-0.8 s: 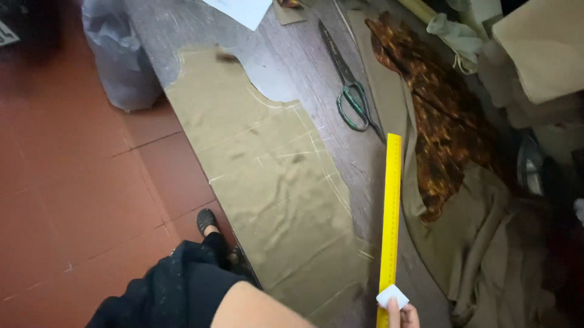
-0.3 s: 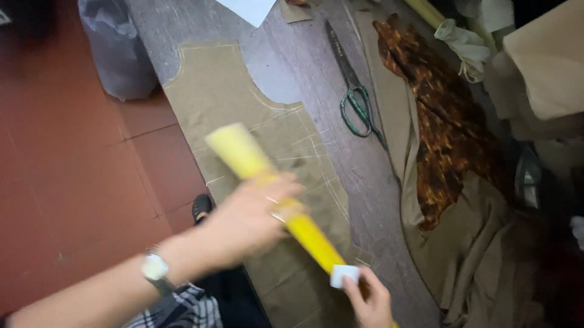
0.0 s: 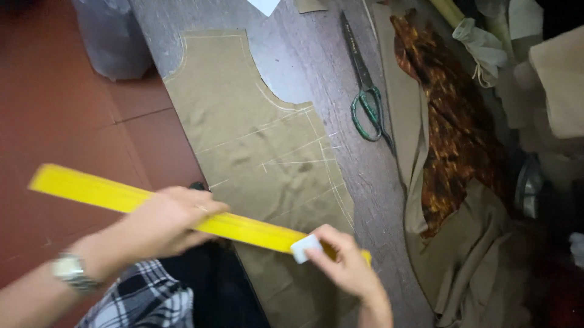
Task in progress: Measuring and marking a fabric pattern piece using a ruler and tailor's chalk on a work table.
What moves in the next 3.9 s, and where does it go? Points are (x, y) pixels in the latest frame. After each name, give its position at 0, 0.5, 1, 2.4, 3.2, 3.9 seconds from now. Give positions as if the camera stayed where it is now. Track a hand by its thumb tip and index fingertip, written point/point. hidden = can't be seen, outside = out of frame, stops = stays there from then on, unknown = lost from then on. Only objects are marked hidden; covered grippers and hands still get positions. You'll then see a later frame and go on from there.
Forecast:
yellow ruler: (199, 219) (141, 202) (149, 202) (148, 198) (149, 141) (226, 115)
white tailor's chalk: (307, 248) (315, 155) (321, 136) (265, 158) (242, 190) (291, 155)
left hand: (215, 236)/(227, 215) (207, 205)/(222, 177) (208, 202)/(220, 176) (209, 196)/(220, 172) (222, 185)/(227, 148) (242, 147)/(236, 144)
right hand: (303, 248)/(309, 252) (310, 157)/(310, 155) (320, 135)/(322, 139) (271, 158)/(267, 155) (239, 192)/(241, 190) (292, 155)/(290, 157)

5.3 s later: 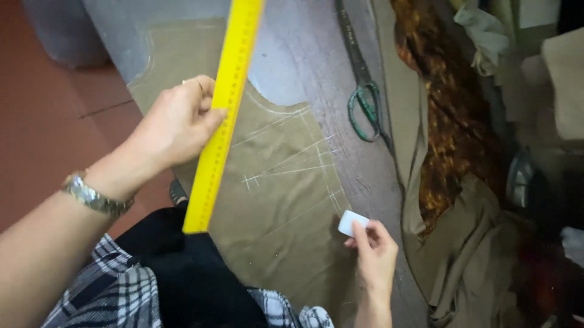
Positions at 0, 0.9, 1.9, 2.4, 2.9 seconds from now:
yellow ruler: (228, 91) (219, 130) (221, 132) (206, 109) (207, 109)
white tailor's chalk: (353, 224) (318, 149) (308, 150) (270, 169) (276, 197)
olive fabric pattern piece: (255, 173) (255, 173) (253, 171) (226, 170) (229, 174)
left hand: (227, 115)/(226, 108) (238, 176)/(227, 167) (240, 172)/(230, 164) (222, 170)/(218, 162) (224, 157)/(214, 149)
right hand: (353, 221)/(355, 225) (318, 148)/(325, 149) (306, 148)/(309, 151) (269, 164)/(270, 168) (276, 197)/(277, 199)

